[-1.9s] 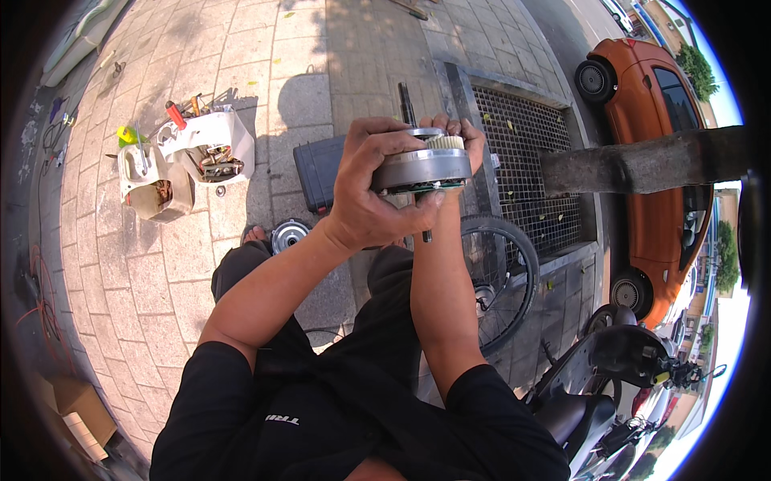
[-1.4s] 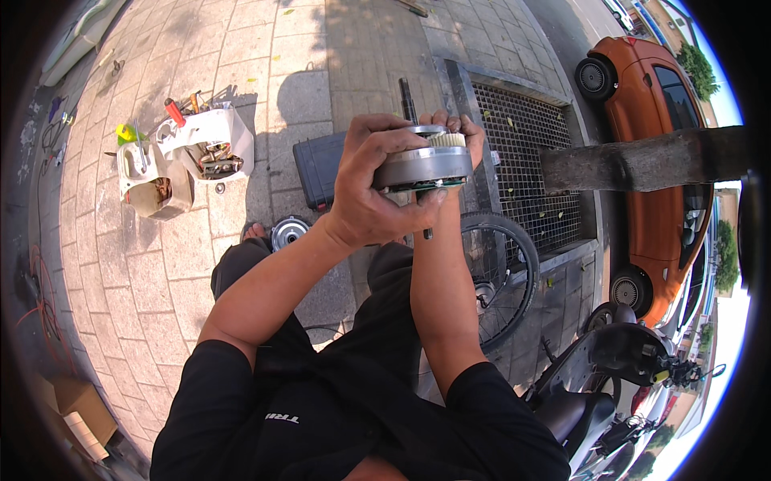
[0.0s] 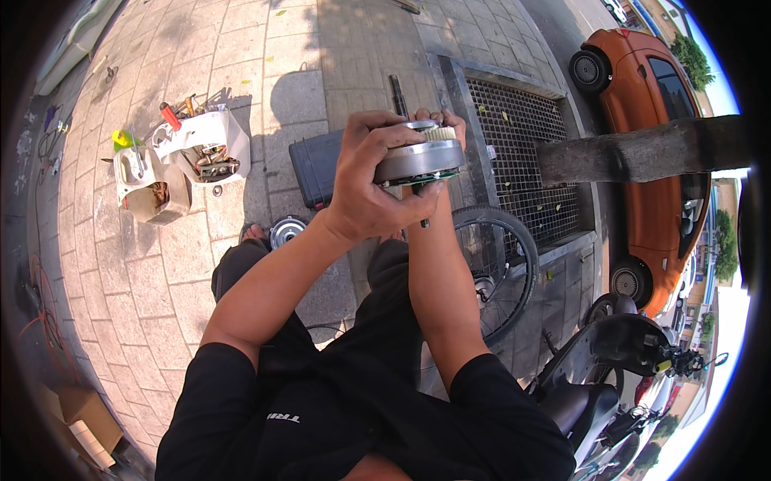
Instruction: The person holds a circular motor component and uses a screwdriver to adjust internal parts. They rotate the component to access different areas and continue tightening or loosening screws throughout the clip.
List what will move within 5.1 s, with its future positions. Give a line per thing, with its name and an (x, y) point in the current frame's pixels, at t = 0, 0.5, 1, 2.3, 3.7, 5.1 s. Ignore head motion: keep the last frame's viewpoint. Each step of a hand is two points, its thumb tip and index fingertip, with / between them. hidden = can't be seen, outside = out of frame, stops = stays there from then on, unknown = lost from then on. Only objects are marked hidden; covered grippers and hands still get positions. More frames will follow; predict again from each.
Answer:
right hand: (454, 112)/(440, 126) (454, 111)/(441, 126) (451, 113)/(438, 127) (438, 115)/(429, 127) (437, 116)/(426, 125) (435, 115)/(415, 118)

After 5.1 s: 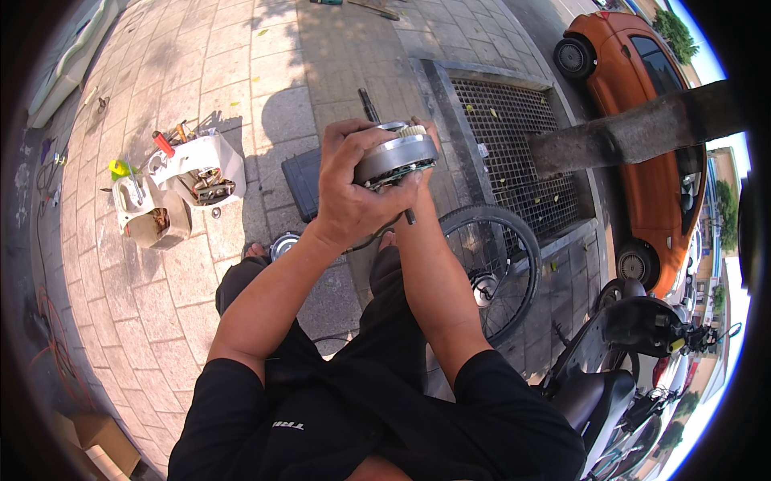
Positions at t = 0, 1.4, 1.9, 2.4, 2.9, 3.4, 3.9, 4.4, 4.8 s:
round silver hub motor core with axle: (394, 158) (381, 145) (379, 144) (379, 144) (380, 144) (379, 143) (383, 147) stops
left hand: (409, 177)/(392, 135) (392, 151)/(363, 120) (388, 150)/(361, 120) (391, 151)/(362, 120) (389, 150)/(363, 121) (388, 150)/(360, 120) (398, 155)/(365, 123) (399, 162)/(368, 123) (402, 168)/(371, 124)
right hand: (419, 120)/(399, 125) (415, 124)/(387, 121) (415, 125)/(389, 121) (419, 122)/(395, 122) (421, 119)/(399, 121) (423, 114)/(408, 121) (430, 113)/(416, 121) (434, 113)/(420, 120) (440, 113)/(429, 128)

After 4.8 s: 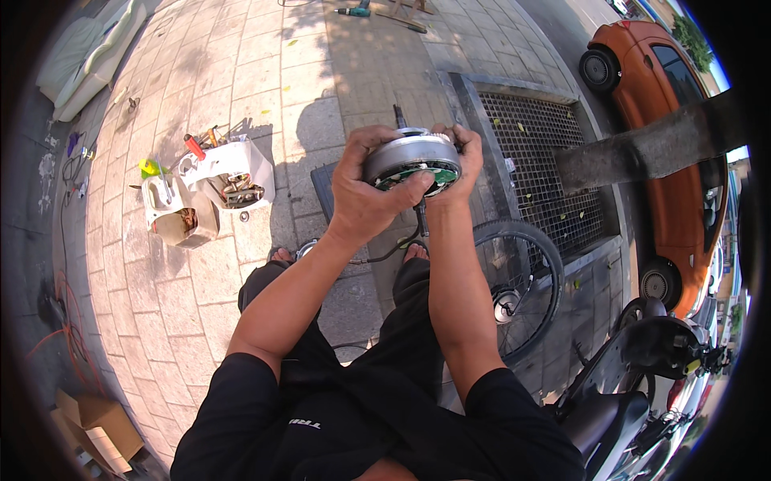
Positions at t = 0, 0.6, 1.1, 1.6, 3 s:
left hand: (425, 180)/(395, 137) (432, 197)/(412, 147) (430, 190)/(408, 144) (428, 183)/(405, 141) (425, 178)/(402, 138)

